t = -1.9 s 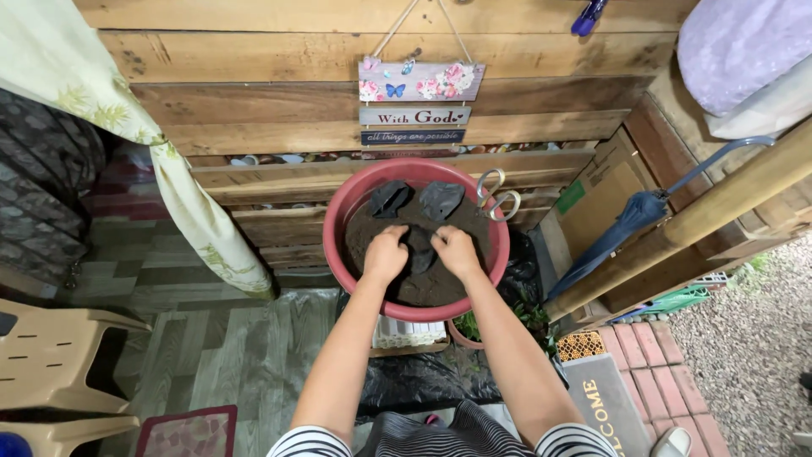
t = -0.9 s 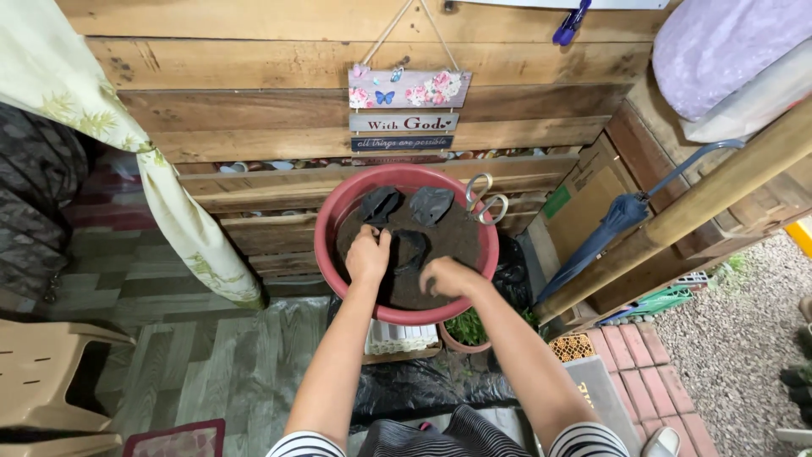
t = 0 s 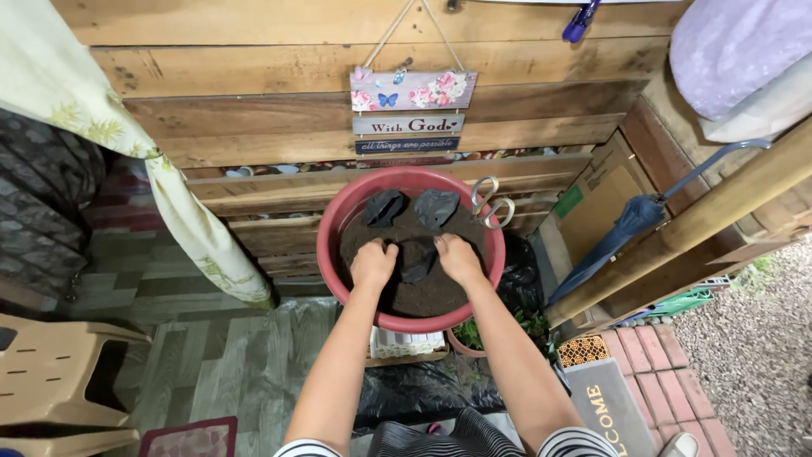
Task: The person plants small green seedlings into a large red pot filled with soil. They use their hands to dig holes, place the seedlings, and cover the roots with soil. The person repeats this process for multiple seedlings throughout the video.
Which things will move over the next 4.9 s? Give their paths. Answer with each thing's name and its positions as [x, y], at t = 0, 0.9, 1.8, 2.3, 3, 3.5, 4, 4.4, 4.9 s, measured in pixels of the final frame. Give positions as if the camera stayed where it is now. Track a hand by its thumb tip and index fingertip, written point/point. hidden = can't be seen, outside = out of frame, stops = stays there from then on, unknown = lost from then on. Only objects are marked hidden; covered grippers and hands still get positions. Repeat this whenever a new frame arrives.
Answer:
left hand: [393, 243]/[385, 246] [397, 237]/[386, 252] [398, 250]/[389, 250] [398, 249]/[393, 253] [390, 237]/[385, 240] [408, 266]/[416, 265] [396, 254]/[383, 253] [393, 240]/[383, 250] [378, 226]/[381, 237]
right hand: [436, 239]/[439, 243] [431, 312]/[416, 302] [431, 257]/[436, 259] [435, 246]/[439, 250] [429, 315]/[422, 288] [430, 253]/[424, 245] [428, 252]/[432, 253] [439, 254]/[443, 228] [416, 317]/[432, 297]

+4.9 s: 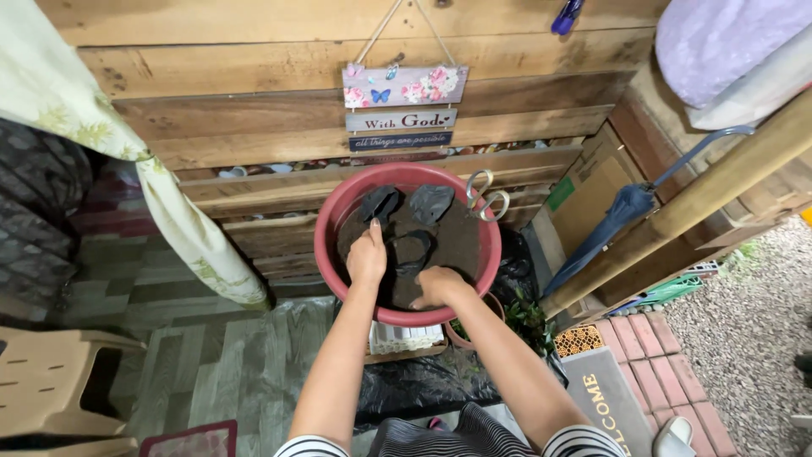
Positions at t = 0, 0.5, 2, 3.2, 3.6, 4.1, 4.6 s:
black plastic seedling bag: [410, 251] [410, 251] [410, 249] [409, 250] [409, 250] [410, 249] [415, 235]
left hand: [374, 221]/[377, 231] [377, 221]/[385, 236] [390, 244]/[381, 246] [370, 218]/[370, 231] [371, 218]/[375, 232] [381, 222]/[373, 232] [392, 228]/[385, 230]
right hand: [415, 310]/[430, 290] [418, 247]/[414, 239] [441, 293]/[425, 284] [387, 306]/[392, 304] [436, 304]/[421, 293] [417, 233]/[418, 219] [434, 228]/[435, 228]

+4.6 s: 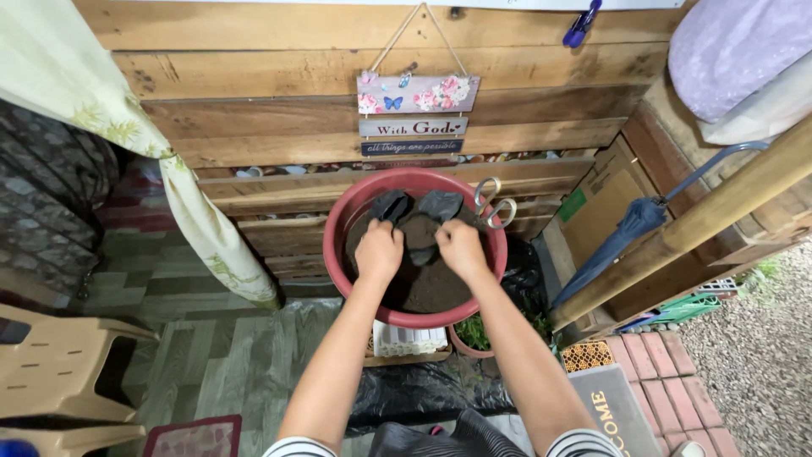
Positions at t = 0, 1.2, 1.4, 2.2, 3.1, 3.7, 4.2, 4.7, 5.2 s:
black plastic seedling bag: [420, 239] [413, 254] stops
left hand: [397, 231]/[391, 233] [386, 229]/[382, 242] [386, 228]/[383, 241] [393, 244]/[387, 248] [384, 235]/[382, 243] [382, 234]/[381, 242] [397, 232]/[399, 240] [393, 246]/[389, 247] [386, 231]/[374, 241]
right hand: [439, 232]/[440, 233] [428, 308]/[426, 281] [434, 306]/[425, 295] [437, 247]/[438, 248] [419, 243]/[416, 229] [432, 252]/[421, 237] [416, 279]/[428, 225] [430, 247]/[433, 254] [436, 239]/[441, 253]

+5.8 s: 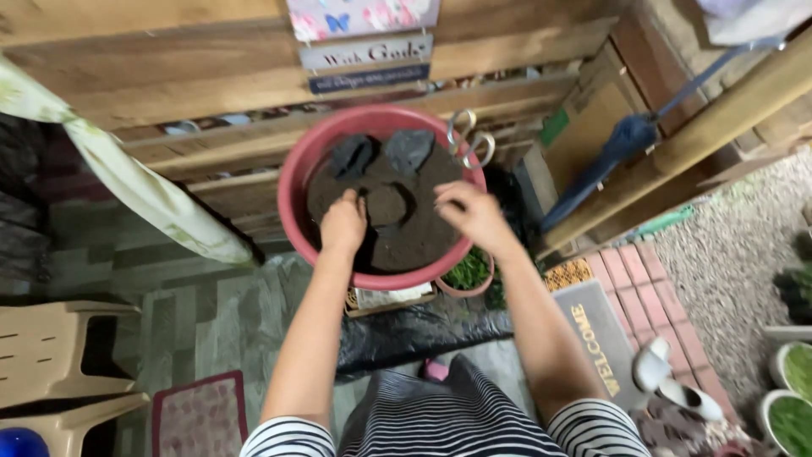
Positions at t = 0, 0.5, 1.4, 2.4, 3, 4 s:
small green seedling: hidden hidden hidden [390, 177] [394, 179] [377, 196]
left hand: [363, 200]/[354, 203] [360, 197]/[354, 199] [362, 189]/[355, 195] [384, 205]/[379, 204] [368, 195]/[358, 200] [371, 207]/[369, 202]
right hand: [443, 211]/[443, 202] [471, 261]/[474, 246] [478, 259]/[477, 250] [396, 190]/[388, 180] [394, 184]/[389, 178] [385, 199]/[383, 189]

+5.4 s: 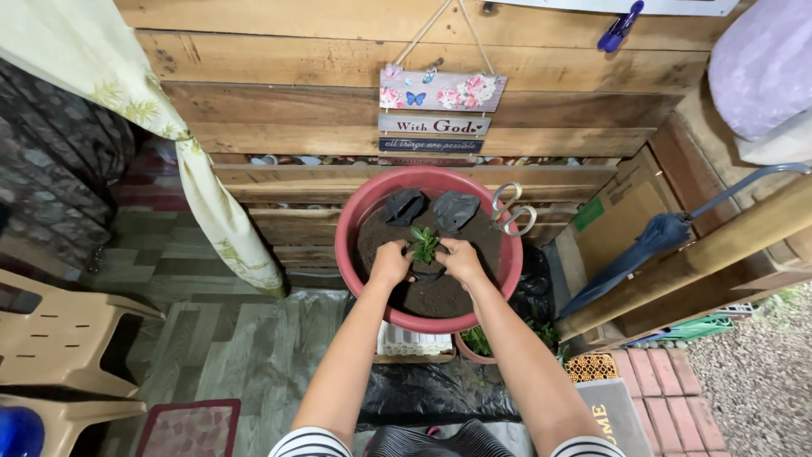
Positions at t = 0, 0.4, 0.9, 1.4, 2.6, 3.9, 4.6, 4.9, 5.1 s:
left hand: [411, 256]/[411, 246] [415, 252]/[410, 244] [416, 241]/[419, 237] [414, 245]/[419, 237] [415, 259]/[415, 233] [388, 220]/[391, 225] [399, 235]/[391, 247] [410, 248]/[405, 247] [411, 242]/[397, 243]
right hand: [435, 255]/[434, 240] [437, 256]/[431, 240] [426, 240]/[421, 237] [434, 249]/[427, 236] [426, 260]/[425, 235] [451, 232]/[451, 225] [450, 232]/[451, 250] [442, 247]/[446, 255] [441, 241]/[447, 243]

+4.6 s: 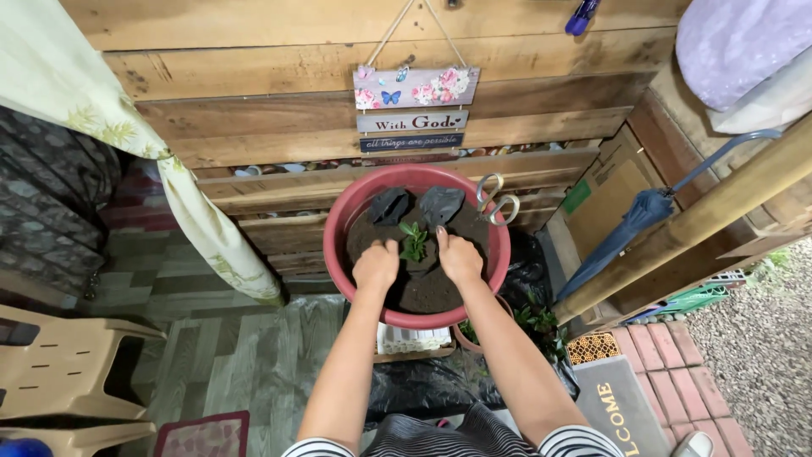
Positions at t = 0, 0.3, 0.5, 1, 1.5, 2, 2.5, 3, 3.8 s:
left hand: [387, 236]/[381, 249] [399, 249]/[395, 248] [400, 243]/[386, 244] [405, 244]/[406, 236] [399, 246]/[391, 254] [403, 249]/[387, 259] [406, 251]/[389, 259] [404, 246]/[393, 236] [403, 246]/[388, 235]
right hand: [438, 229]/[441, 246] [431, 244]/[436, 252] [430, 239]/[436, 240] [419, 241]/[414, 233] [428, 245]/[430, 241] [425, 253]/[431, 245] [424, 254]/[422, 247] [420, 245]/[422, 236] [423, 242]/[422, 242]

